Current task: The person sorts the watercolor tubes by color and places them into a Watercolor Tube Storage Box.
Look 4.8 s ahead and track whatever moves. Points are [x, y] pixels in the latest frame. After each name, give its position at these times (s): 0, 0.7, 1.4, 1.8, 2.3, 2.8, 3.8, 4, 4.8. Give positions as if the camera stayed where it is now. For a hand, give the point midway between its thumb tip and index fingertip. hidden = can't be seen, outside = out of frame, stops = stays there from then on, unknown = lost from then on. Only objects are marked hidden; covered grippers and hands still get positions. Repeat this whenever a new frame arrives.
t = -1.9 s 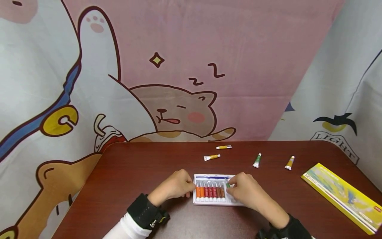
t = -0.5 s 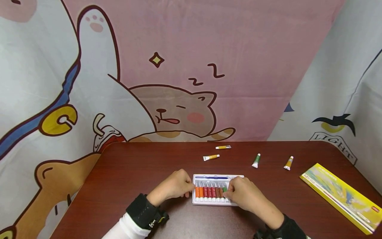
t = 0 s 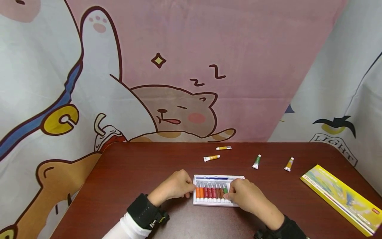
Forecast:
dark green paint tube: [257, 162] [257, 162] [257, 162] [260, 165] [255, 163] [245, 171] [230, 190] stops
right hand: [229, 200] [229, 186] [258, 165] [262, 167] [256, 167] [244, 174] [230, 198] [230, 197] [234, 201]

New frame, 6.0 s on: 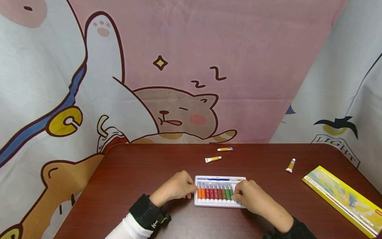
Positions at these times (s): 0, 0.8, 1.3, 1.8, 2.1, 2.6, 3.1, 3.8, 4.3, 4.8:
yellow paint tube: [213, 159] [213, 159] [213, 159] [213, 159] [213, 159] [212, 161] [222, 159] [233, 175] [234, 188] [235, 193]
right hand: [234, 202] [234, 202] [232, 194] [218, 164] [210, 162] [215, 164] [222, 163] [234, 183] [234, 194] [234, 197]

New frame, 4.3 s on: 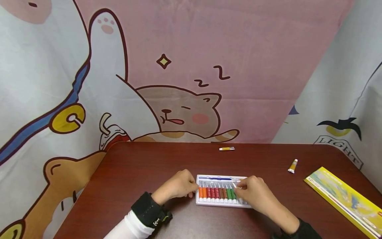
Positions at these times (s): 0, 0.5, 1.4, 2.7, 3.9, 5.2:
right hand: [236, 194] [236, 197] [241, 202] [240, 202] [222, 152] [226, 153]

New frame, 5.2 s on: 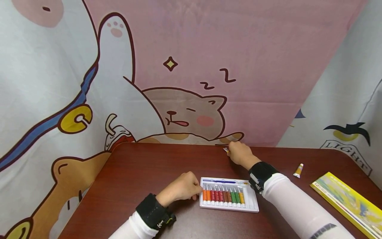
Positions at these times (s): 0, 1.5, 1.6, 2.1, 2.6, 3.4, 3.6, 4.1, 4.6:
yellow paint tube: [228, 151] [248, 182] [248, 186] [246, 195] [246, 197] stops
right hand: [230, 156] [249, 189] [249, 194] [248, 201] [251, 205] [249, 206] [249, 207] [250, 206] [271, 174]

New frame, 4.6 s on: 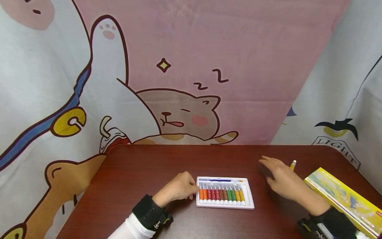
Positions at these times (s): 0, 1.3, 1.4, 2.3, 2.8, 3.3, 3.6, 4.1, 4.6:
ochre yellow paint tube: [292, 166] [289, 169] [289, 169] [276, 172] [255, 188] [247, 191] stops
right hand: [265, 171] [293, 172] [293, 173] [276, 175] [254, 192] [249, 198] [248, 199] [249, 201] [250, 202]

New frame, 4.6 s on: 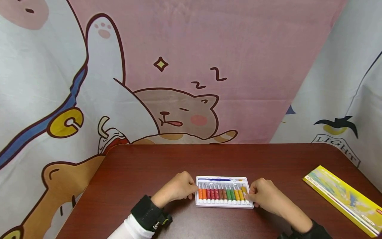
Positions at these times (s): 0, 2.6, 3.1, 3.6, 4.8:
yellow cardboard paint box: [347, 200] hidden [315, 184] hidden [255, 164]

